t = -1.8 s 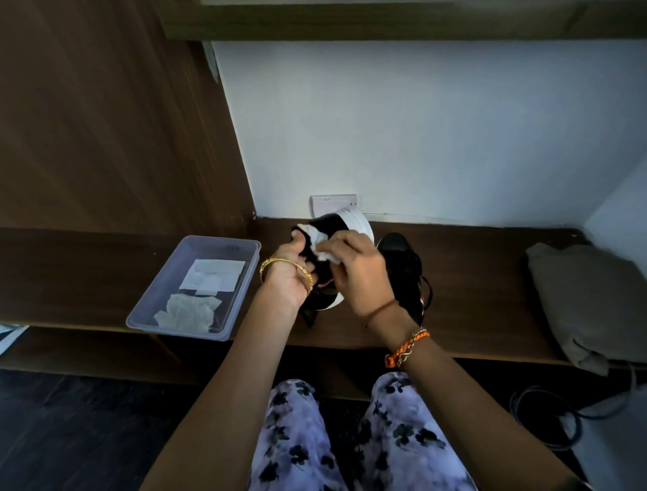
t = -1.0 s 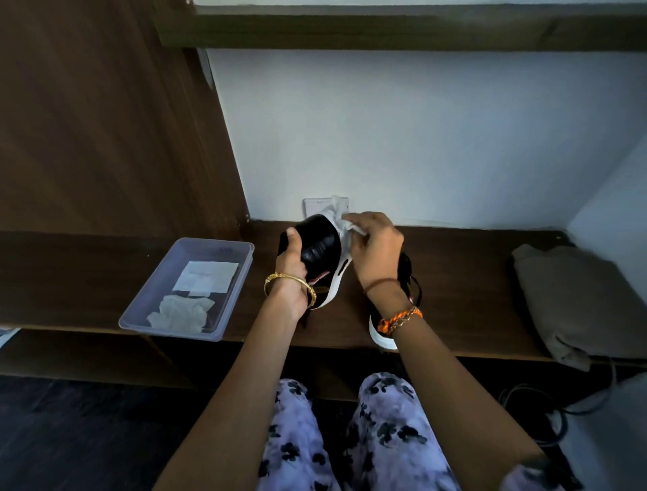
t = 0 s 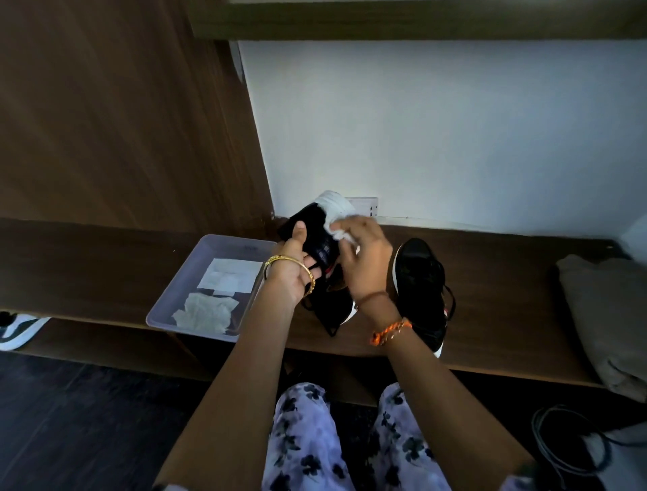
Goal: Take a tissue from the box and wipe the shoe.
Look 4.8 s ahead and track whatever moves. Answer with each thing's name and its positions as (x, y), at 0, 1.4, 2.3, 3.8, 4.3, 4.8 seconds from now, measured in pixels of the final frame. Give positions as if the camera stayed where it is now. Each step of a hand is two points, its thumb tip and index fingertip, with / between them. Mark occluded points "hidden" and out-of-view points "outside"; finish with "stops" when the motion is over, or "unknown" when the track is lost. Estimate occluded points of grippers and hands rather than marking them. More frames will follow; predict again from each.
black sneaker with white sole: (326, 259) (338, 258) (348, 261) (333, 305) stops
crumpled white tissue: (340, 229) (364, 274) (387, 252) (344, 322) (341, 299) (333, 296)
left hand: (303, 220)/(317, 231) (323, 225)/(323, 241) (335, 229)/(333, 243) (349, 354)/(337, 320) (337, 317)/(330, 316) (327, 344)/(313, 332)
right hand: (347, 239)/(334, 227) (366, 283)/(363, 276) (383, 252)/(380, 244) (352, 327)/(342, 330) (351, 301)/(343, 300) (338, 290)/(329, 288)

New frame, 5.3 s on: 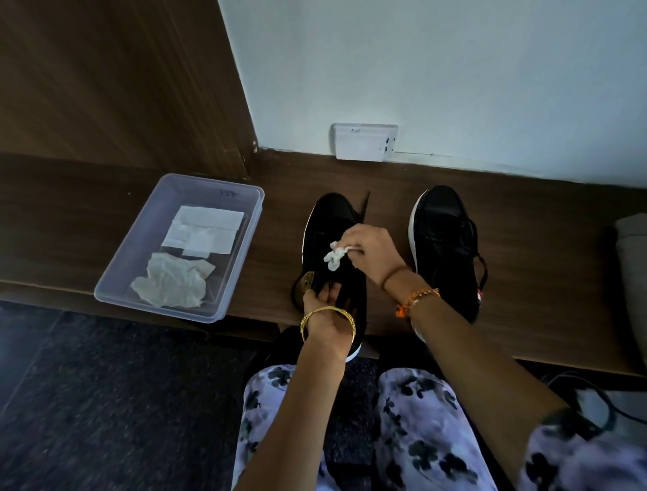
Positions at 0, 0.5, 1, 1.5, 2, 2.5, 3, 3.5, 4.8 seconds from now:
black sneaker with white sole: (333, 273) (340, 274) (340, 278) (332, 266) (314, 264) stops
black sneaker with white sole: (445, 259) (445, 259) (445, 259) (445, 259) (445, 259) (436, 259) (440, 259) (482, 272) (492, 282)
crumpled white tissue: (337, 256) (350, 250) (361, 204) (368, 250) (510, 295) (607, 336) (544, 324) (496, 312) (523, 276)
left hand: (318, 285)/(337, 276) (322, 254)/(355, 262) (325, 260)/(346, 260) (316, 239)/(340, 245) (402, 275)/(394, 264) (482, 331)/(459, 297) (492, 309)/(472, 295) (477, 329)/(472, 315) (490, 288)/(501, 297)
right hand: (350, 255)/(339, 255) (364, 249)/(350, 245) (375, 205)/(366, 204) (374, 248)/(365, 244) (518, 282)/(508, 277) (602, 335)/(604, 324) (547, 318)/(552, 304) (500, 335)/(482, 317) (551, 288)/(529, 276)

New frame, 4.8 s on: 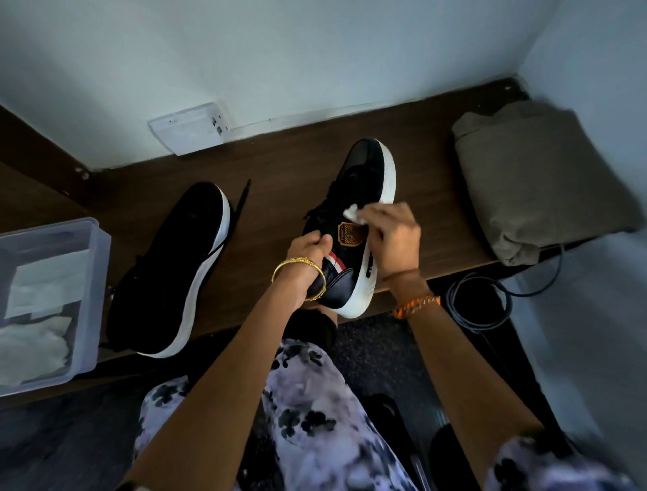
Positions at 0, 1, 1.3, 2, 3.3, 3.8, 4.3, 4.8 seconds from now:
black sneaker with white sole: (354, 227) (357, 230) (355, 232) (355, 231) (325, 234) (325, 234) (300, 254) (292, 258)
crumpled white tissue: (354, 215) (337, 260) (354, 220) (358, 213) (334, 218) (323, 237) (361, 192) (351, 200)
left hand: (330, 238)/(336, 244) (330, 235)/(338, 250) (330, 235)/(328, 251) (330, 232)/(334, 249) (300, 229)/(296, 245) (318, 219)/(319, 237) (268, 219)/(253, 238) (271, 231)/(262, 242)
right hand: (377, 217)/(361, 212) (350, 268)/(336, 260) (380, 238)/(359, 224) (373, 234)/(359, 224) (348, 227)/(333, 221) (338, 242)/(325, 230) (380, 199)/(367, 188) (374, 211)/(360, 203)

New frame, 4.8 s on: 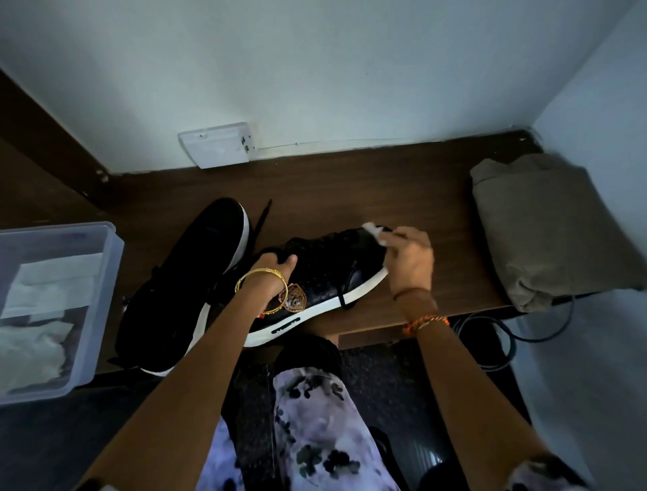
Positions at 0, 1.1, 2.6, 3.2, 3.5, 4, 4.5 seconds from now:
crumpled white tissue: (375, 232) (384, 237) (386, 230) (391, 235) (303, 243) (393, 265) (321, 224)
left hand: (293, 254)/(280, 264) (297, 267)/(278, 267) (303, 272)/(288, 285) (301, 270)/(287, 279) (301, 270)/(287, 278) (303, 270)/(294, 278) (307, 260)/(297, 274)
right hand: (398, 246)/(383, 236) (402, 255)/(389, 238) (402, 231)/(391, 213) (407, 233)/(396, 225) (322, 254)/(310, 253) (416, 252)/(404, 234) (348, 241)/(321, 226)

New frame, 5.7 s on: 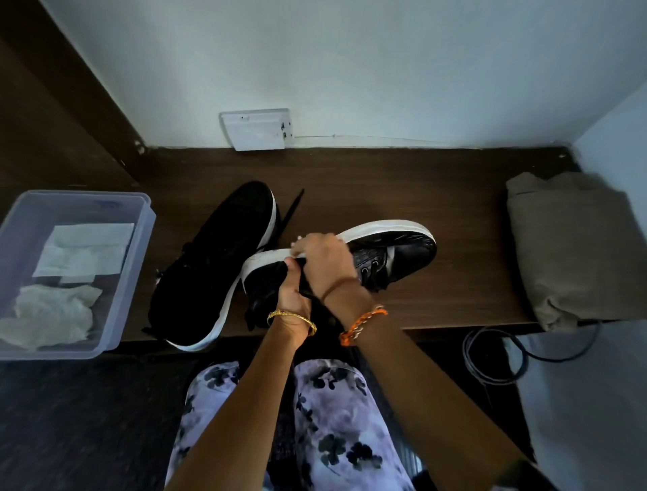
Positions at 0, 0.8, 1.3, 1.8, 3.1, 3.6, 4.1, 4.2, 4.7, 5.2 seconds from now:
black sneaker with white sole: (336, 267) (333, 262) (333, 261) (332, 258) (329, 255) (329, 253) (328, 256) (340, 259) (416, 269) (470, 279)
crumpled white tissue: (297, 246) (332, 253) (308, 260) (305, 283) (355, 268) (342, 278) (368, 273) (383, 274) (479, 268) (520, 202)
left hand: (291, 260)/(322, 256) (291, 243)/(321, 253) (293, 242)/(331, 258) (290, 240)/(325, 258) (292, 231)/(313, 243) (299, 221)/(326, 243) (284, 250)/(294, 258) (289, 240)/(299, 241) (392, 180)/(428, 205) (484, 191)/(517, 232)
right hand: (300, 252)/(297, 247) (331, 282)/(319, 266) (329, 280)/(314, 273) (328, 302)/(309, 298) (375, 281)/(364, 268) (346, 285)/(339, 276) (375, 288)/(368, 264) (387, 288)/(382, 267) (471, 270)/(464, 254) (522, 214)/(525, 192)

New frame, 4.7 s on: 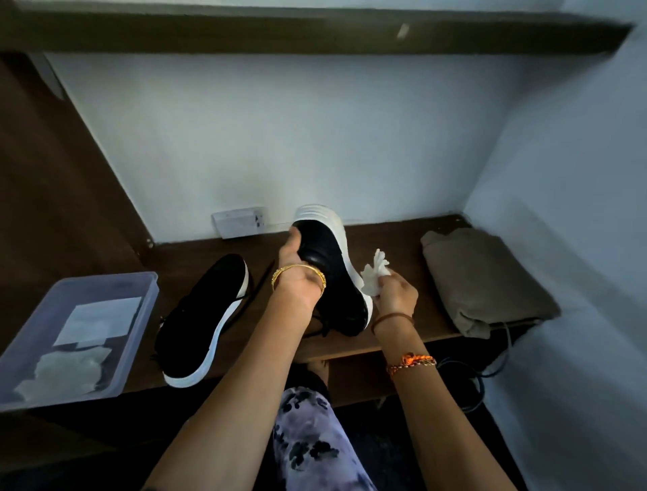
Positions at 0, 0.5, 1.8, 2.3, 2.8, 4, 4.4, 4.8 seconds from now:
black sneaker with white sole: (329, 269) (359, 271) (340, 264) (344, 260) (356, 254) (352, 272) (364, 279) (368, 282)
crumpled white tissue: (375, 273) (364, 223) (372, 276) (374, 260) (380, 311) (357, 255) (362, 249) (387, 225)
left hand: (305, 222)/(327, 234) (353, 223)/(372, 240) (329, 224)/(316, 237) (334, 221)/(321, 233) (350, 211)/(335, 222) (330, 228)/(359, 250) (351, 237)/(365, 251) (357, 237)/(373, 255)
right hand: (369, 274)/(367, 268) (366, 228)/(366, 219) (376, 288)/(375, 282) (374, 268)/(372, 261) (383, 309)/(381, 308) (361, 270)/(350, 255) (376, 269)/(361, 257) (388, 247)/(376, 236)

